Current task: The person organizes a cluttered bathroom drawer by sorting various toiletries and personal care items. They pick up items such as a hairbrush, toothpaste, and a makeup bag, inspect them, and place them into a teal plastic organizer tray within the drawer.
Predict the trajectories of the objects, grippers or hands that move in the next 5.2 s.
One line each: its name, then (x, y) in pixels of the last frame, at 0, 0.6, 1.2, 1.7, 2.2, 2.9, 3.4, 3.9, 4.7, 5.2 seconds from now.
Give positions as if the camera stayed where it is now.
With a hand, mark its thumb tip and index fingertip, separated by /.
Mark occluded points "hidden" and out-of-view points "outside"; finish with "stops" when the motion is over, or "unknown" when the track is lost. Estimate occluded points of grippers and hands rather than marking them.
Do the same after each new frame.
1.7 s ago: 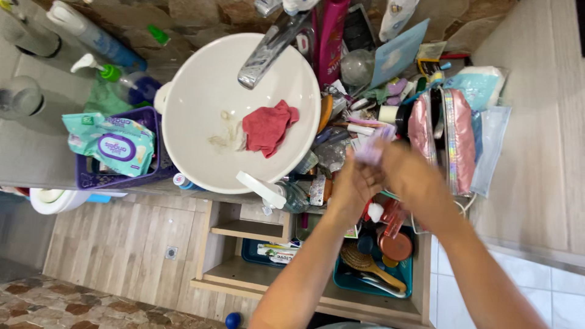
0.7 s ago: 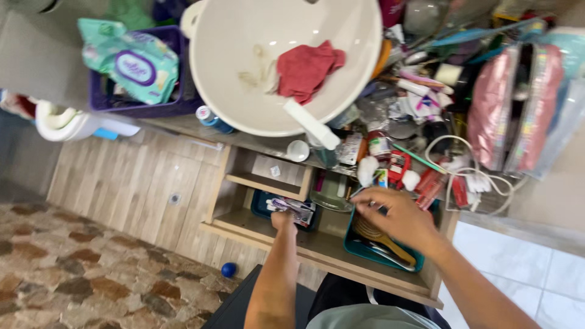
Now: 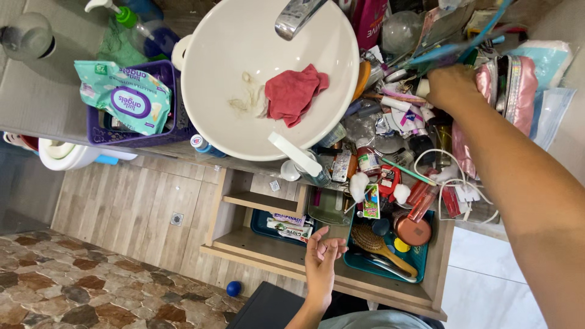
white tape spool: (424, 88) (425, 66) (404, 276) (400, 268) (387, 179) (386, 122) stops
shiny pink makeup bag: (498, 102) (498, 102) (498, 102) (498, 102) (513, 104) (386, 245) (330, 312) outside (257, 299) (235, 262)
left hand: (333, 241)/(328, 229) (348, 244)/(344, 232) (375, 258)/(376, 238) (404, 275)/(389, 248) (396, 190)/(376, 169) (355, 253)/(365, 217) (299, 297)/(316, 265) outside/(283, 297) (216, 289)/(215, 266) (211, 247)/(206, 248)
right hand: (432, 101)/(435, 84) (413, 83)/(428, 48) (390, 274)/(384, 234) (456, 178)/(481, 153) (522, 133)/(529, 108) (418, 303)/(418, 264) outside/(340, 318) outside (273, 275)/(248, 267) (222, 254)/(215, 241)

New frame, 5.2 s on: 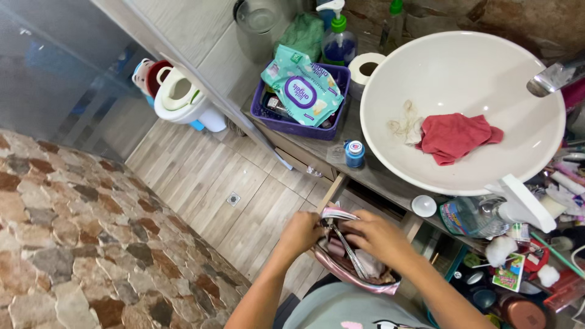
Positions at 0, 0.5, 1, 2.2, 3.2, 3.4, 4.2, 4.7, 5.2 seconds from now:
shiny pink makeup bag: (355, 253) (358, 225) (407, 245) (383, 306) (396, 318) (408, 316) (414, 285) (400, 270) (398, 267)
small dark teal tray: (370, 253) (370, 253) (370, 253) (370, 253) (370, 253) (370, 253) (331, 221) (335, 221) (342, 227)
left hand: (324, 230)/(317, 229) (342, 224)/(335, 211) (381, 236)/(386, 217) (357, 318)/(357, 299) (374, 327)/(373, 309) (380, 315)/(380, 297) (365, 270)/(364, 272) (367, 251)/(365, 250) (406, 277)/(396, 257)
right hand: (349, 240)/(343, 226) (349, 221)/(350, 215) (408, 247)/(407, 238) (420, 300)/(419, 278) (421, 322)/(415, 273) (437, 325)/(430, 288) (429, 314)/(416, 287) (399, 293)/(401, 278) (396, 290)/(397, 267)

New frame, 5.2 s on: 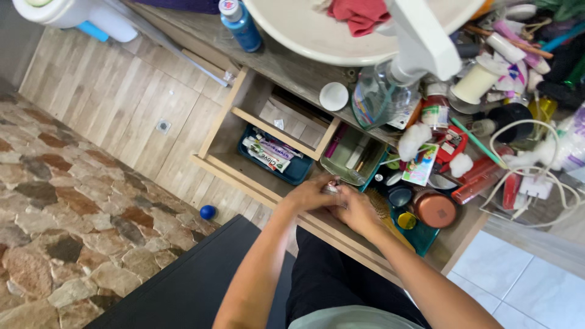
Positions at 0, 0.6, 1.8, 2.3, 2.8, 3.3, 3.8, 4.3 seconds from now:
shiny pink makeup bag: (331, 188) (226, 178) (265, 151) (268, 160) (268, 160) (268, 160) hidden hidden
small dark teal tray: (274, 154) (282, 161) (322, 185) (333, 187) (333, 187) hidden hidden hidden
left hand: (340, 196)/(334, 178) (230, 205)/(230, 178) (269, 160)/(264, 156) (413, 191)/(423, 150) (249, 83)/(241, 49) outside outside outside
right hand: (334, 211)/(335, 188) (310, 191)/(309, 187) (340, 213)/(336, 213) (414, 187)/(411, 169) (307, 122)/(301, 76) (228, 53)/(225, 28) (233, 62)/(235, 51) (205, 32)/(210, 27)

